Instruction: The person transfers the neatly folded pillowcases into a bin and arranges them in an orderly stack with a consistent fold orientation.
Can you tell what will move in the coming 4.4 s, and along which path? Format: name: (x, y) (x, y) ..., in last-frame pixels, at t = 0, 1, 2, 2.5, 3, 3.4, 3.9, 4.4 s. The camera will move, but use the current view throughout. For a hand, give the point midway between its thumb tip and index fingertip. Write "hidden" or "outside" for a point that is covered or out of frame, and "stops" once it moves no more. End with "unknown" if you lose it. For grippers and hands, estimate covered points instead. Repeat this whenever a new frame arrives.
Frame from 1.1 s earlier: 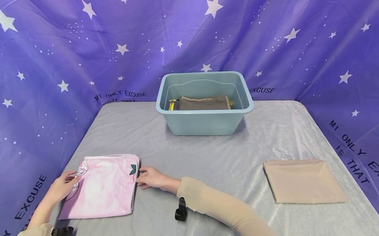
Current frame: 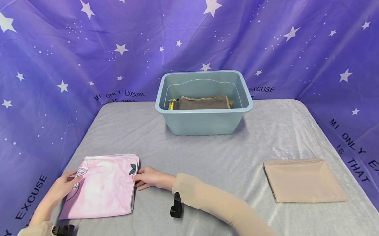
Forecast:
pink patterned pillowcase: (104, 186) (104, 186) (107, 182) (110, 179) (114, 174) (116, 171) (121, 166) (128, 160)
left hand: (78, 174) (79, 177) (80, 175) (83, 173) (86, 170) (87, 168) (88, 163) (95, 158)
right hand: (133, 181) (129, 183) (132, 176) (136, 173) (140, 167) (143, 163) (148, 157) (156, 149)

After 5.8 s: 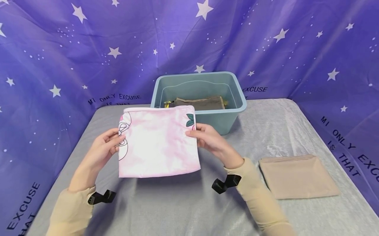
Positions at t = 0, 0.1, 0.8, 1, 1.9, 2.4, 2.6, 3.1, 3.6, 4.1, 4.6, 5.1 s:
pink patterned pillowcase: (159, 141) (161, 140) (181, 128) (184, 126) (198, 108) (201, 99) (201, 94) (201, 86) (201, 84) (199, 86) stops
left hand: (126, 136) (128, 134) (148, 121) (151, 118) (165, 99) (169, 89) (170, 84) (171, 77) (172, 74) (172, 76) (173, 79) (173, 80)
right hand: (188, 133) (191, 132) (211, 121) (215, 118) (229, 101) (232, 89) (233, 84) (232, 76) (230, 73) (227, 74) (225, 78) (226, 78)

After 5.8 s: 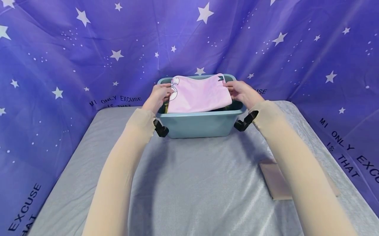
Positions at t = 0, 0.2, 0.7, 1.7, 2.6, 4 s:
pink patterned pillowcase: (199, 94) (199, 94) (200, 105) stops
left hand: (175, 87) (175, 88) (175, 87) (183, 92) (198, 107) (229, 137)
right hand: (224, 84) (225, 85) (228, 82) (230, 90) (242, 104) (279, 132)

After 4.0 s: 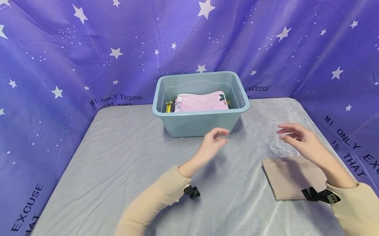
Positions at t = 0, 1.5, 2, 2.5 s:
left hand: (231, 136) (257, 165) (264, 173) (267, 177)
right hand: (283, 132) (320, 150) (327, 155) (334, 158)

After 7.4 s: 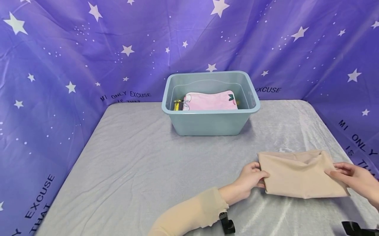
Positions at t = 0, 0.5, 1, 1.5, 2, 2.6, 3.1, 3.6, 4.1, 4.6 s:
beige pillowcase: (300, 175) (292, 170) (281, 165) (271, 159) (261, 155) (251, 150) (242, 145) (236, 138) (232, 128) (228, 115)
left hand: (273, 173) (263, 168) (252, 161) (242, 155) (232, 151) (220, 149) (211, 143) (203, 138) (199, 127) (196, 114)
right hand: (334, 169) (325, 164) (315, 160) (305, 156) (295, 150) (284, 145) (276, 139) (271, 131) (267, 121) (262, 108)

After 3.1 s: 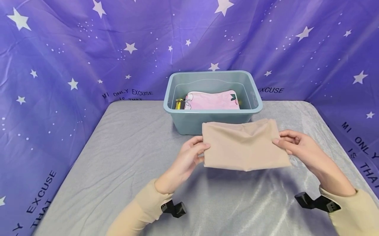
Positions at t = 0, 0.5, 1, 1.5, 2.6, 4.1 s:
beige pillowcase: (244, 146) (238, 138) (234, 128) (230, 116) (224, 95) (216, 88)
left hand: (213, 143) (205, 137) (201, 127) (198, 113) (196, 93) (193, 84)
right hand: (278, 141) (273, 132) (269, 122) (265, 109) (257, 87) (244, 81)

